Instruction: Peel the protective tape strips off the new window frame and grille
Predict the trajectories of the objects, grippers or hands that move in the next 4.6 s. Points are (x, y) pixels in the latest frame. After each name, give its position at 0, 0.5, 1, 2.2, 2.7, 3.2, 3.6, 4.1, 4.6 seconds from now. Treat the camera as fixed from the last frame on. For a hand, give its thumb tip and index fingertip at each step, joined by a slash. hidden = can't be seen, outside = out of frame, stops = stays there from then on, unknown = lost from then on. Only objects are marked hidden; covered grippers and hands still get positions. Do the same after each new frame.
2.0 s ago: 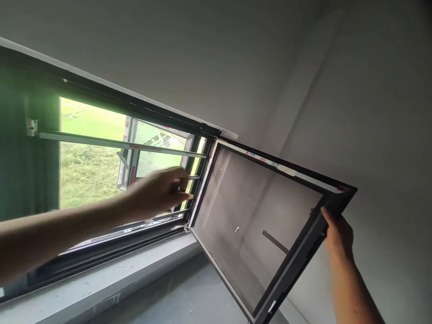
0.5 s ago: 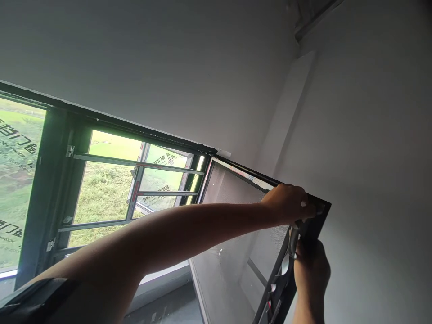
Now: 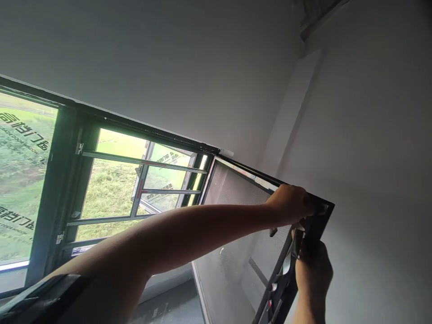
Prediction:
black-framed mesh window screen: (244, 255) (244, 255) (244, 255) (245, 248) (223, 238) (198, 226) (193, 221) (182, 218) (182, 218)
long protective tape strip: (273, 188) (275, 189) (272, 189) (243, 191) (204, 157) (132, 184) (121, 194) (127, 187) (145, 199)
left hand: (313, 211)/(308, 214) (326, 221)/(313, 222) (310, 208)/(297, 211) (248, 191)/(243, 190) (201, 152)/(200, 156) (143, 171)/(135, 177) (135, 180)/(128, 188) (138, 183)/(138, 188) (131, 193)/(127, 195)

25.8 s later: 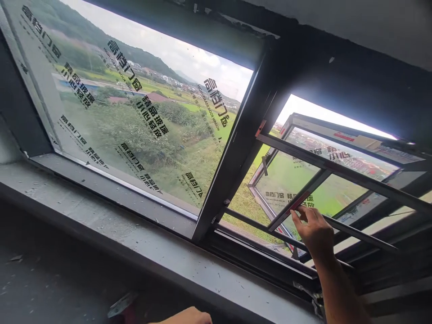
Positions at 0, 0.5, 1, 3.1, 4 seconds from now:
long protective tape strip: hidden hidden (215, 300) (240, 313) (217, 296)
short red-printed tape strip: (297, 203) (296, 202) (295, 202) (297, 201) (274, 228)
right hand: (296, 210)/(300, 208) (295, 211)/(297, 209) (302, 211)/(302, 213) (246, 299)/(243, 301) (272, 232)/(273, 232)

